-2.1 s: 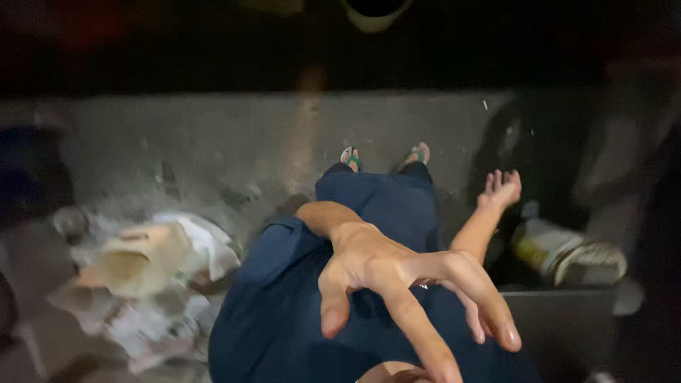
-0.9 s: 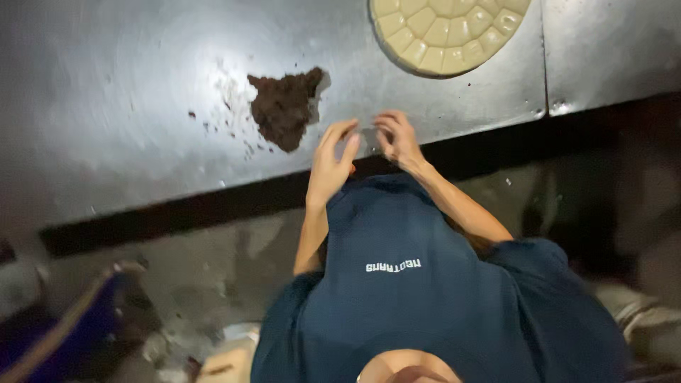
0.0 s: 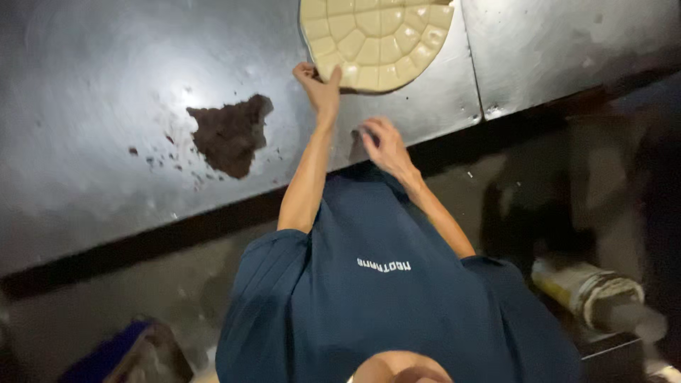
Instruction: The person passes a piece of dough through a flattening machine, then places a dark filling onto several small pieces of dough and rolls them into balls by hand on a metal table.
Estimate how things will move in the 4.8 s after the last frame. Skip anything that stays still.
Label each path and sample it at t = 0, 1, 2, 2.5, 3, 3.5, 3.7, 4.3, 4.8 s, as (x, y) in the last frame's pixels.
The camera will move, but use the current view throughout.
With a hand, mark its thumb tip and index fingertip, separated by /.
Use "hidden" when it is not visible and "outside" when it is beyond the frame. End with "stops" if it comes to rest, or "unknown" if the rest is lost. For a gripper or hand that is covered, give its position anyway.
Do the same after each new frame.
pale dough piece: (328, 67) (277, 132) (324, 144) (263, 174) (220, 118) (235, 131) (258, 143) (252, 134) (233, 98)
lump of dark filling: hidden hidden hidden (250, 108) (256, 104) (262, 95) (248, 121) (246, 130) hidden
left hand: (338, 65)/(312, 62) (279, 148)/(256, 129) (323, 150)/(319, 145) (258, 176)/(259, 173) (208, 120)/(212, 118) (226, 134)/(231, 130) (241, 149)/(251, 142) (251, 135)/(258, 125) (229, 105)/(229, 93)
right hand: (369, 134)/(367, 124) (352, 79)/(354, 52) (312, 110)/(320, 118) (257, 104)/(251, 96) (260, 99)/(256, 91) (263, 104)/(257, 91) (254, 132)/(243, 118) (266, 154)/(239, 111) (237, 101)/(217, 83)

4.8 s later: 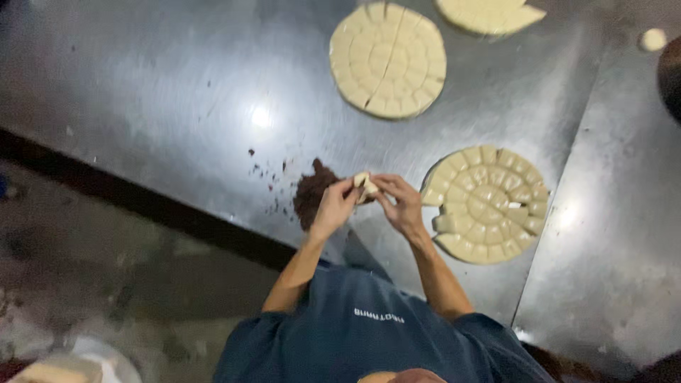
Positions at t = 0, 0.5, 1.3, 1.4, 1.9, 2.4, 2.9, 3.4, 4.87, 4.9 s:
pale dough piece: (365, 186) (389, 214) (399, 263) (406, 257) (404, 236) (403, 239) (408, 242) (418, 247) hidden hidden
left hand: (360, 188)/(364, 180) (376, 215)/(384, 201) (389, 255)/(397, 249) (395, 252)/(401, 244) (391, 215)/(405, 222) (373, 249)/(377, 255) (390, 288)/(389, 286) (401, 267)/(408, 246) (429, 210)/(420, 195) (433, 209)/(423, 195)
right hand: (372, 194)/(373, 176) (393, 224)/(390, 208) (405, 269)/(409, 260) (408, 269)/(414, 257) (401, 242)/(407, 233) (415, 220)/(420, 220) (408, 201)/(405, 194) (423, 258)/(426, 252) (506, 208)/(515, 194) (497, 209)/(504, 196)

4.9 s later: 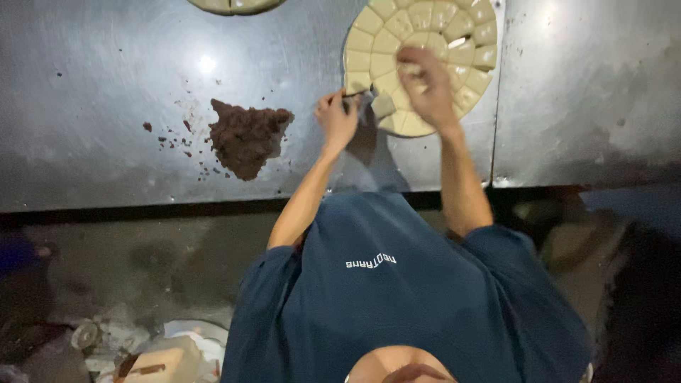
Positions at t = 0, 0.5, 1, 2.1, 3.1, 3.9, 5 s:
pale dough piece: (358, 82) (330, 151) (290, 188) (284, 133) (284, 152) (330, 143) hidden
lump of dark filling: hidden hidden (275, 126) (289, 133) hidden hidden hidden
left hand: (355, 102)/(339, 92) (333, 150)/(331, 138) (292, 190)/(292, 184) (284, 133)/(294, 122) (277, 146)/(284, 141) (291, 163)/(291, 159) (363, 115)/(364, 103)
right hand: (401, 73)/(401, 53) (354, 114)/(341, 93) (292, 148)/(285, 134) (292, 150)/(279, 121) (286, 156)/(280, 147) (334, 133)/(340, 129) (422, 91)/(432, 61)

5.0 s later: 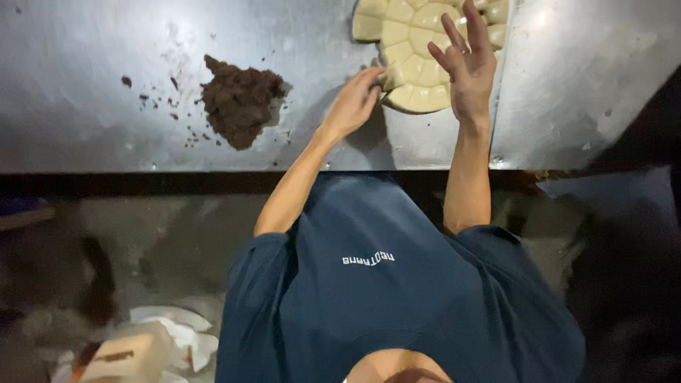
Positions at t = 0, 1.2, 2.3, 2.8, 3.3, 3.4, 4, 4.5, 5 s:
pale dough piece: (390, 78) (259, 139) (295, 110) (291, 106) (308, 97) (316, 105) (339, 114) (339, 113) hidden
pale dough piece: (367, 28) (367, 28) (367, 28) (367, 28) (367, 28) (367, 28) (367, 28) (367, 28) (370, 8)
lump of dark filling: hidden (260, 82) (289, 114) hidden hidden hidden hidden hidden hidden
left hand: (376, 81)/(377, 67) (256, 139)/(255, 133) (292, 112)/(293, 99) (286, 111)/(290, 92) (294, 90)/(302, 89) (304, 93)/(311, 92) (243, 145)/(244, 137) (308, 59)/(306, 50) (377, 28)/(365, 16)
right hand: (446, 57)/(460, 24) (271, 85)/(259, 72) (298, 122)/(285, 103) (293, 118)/(284, 105) (307, 106)/(304, 92) (312, 106)/(311, 95) (339, 83)/(346, 77) (338, 113)/(334, 100) outside

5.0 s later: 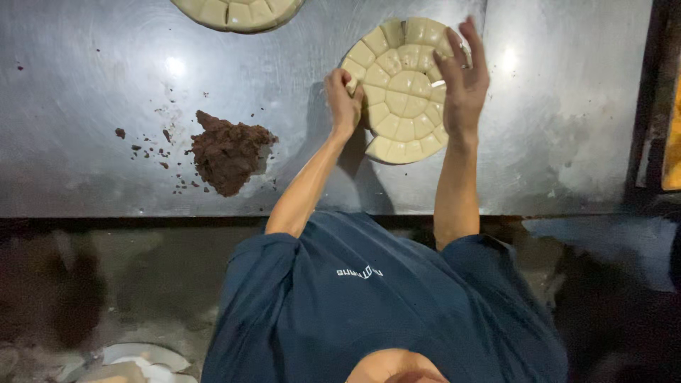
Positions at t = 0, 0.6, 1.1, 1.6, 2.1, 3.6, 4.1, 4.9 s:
pale dough piece: (352, 72) (284, 182) (228, 189) (259, 159) (263, 152) (322, 159) (321, 157) hidden
lump of dark filling: hidden hidden (241, 144) (262, 142) (268, 149) hidden hidden hidden
left hand: (359, 89)/(348, 79) (288, 186)/(281, 173) (232, 191)/(232, 182) (254, 158)/(261, 153) (257, 150)/(267, 140) (276, 176)/(268, 146) outside/(102, 312) (350, 121)/(350, 109)
right hand: (440, 71)/(454, 42) (288, 183)/(286, 169) (248, 152)/(235, 142) (272, 138)/(262, 132) (279, 162)/(268, 134) (324, 159)/(327, 155) (309, 122)/(313, 114) (436, 99)/(449, 72)

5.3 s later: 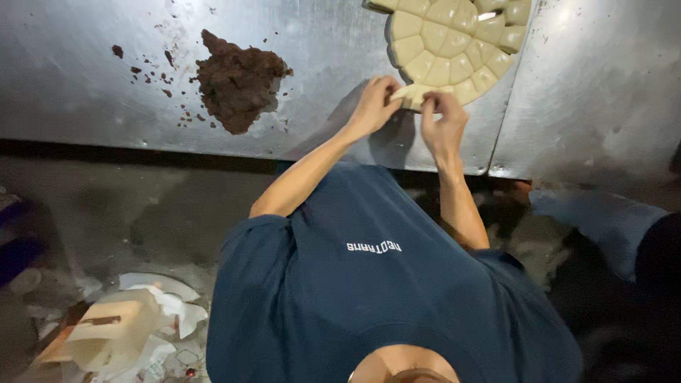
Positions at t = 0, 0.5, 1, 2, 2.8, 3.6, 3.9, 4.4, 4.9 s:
pale dough piece: (411, 97) (312, 121) (249, 128) (286, 105) (293, 94) (350, 97) (355, 97) (364, 98) hidden
lump of dark filling: hidden hidden (276, 67) (285, 107) hidden hidden hidden hidden hidden
left hand: (399, 101)/(394, 89) (315, 128)/(309, 116) (244, 133)/(248, 126) (291, 106)/(290, 95) (280, 85)/(286, 81) (286, 110)/(283, 93) (227, 118)/(226, 108) (356, 26)/(352, 13) (383, 13)/outside
right hand: (433, 97)/(429, 94) (320, 123)/(318, 109) (285, 72)/(278, 60) (293, 117)/(285, 104) (297, 96)/(294, 85) (352, 98)/(356, 94) (316, 63)/(328, 55) (377, 102)/(372, 88) (439, 22)/(438, 4)

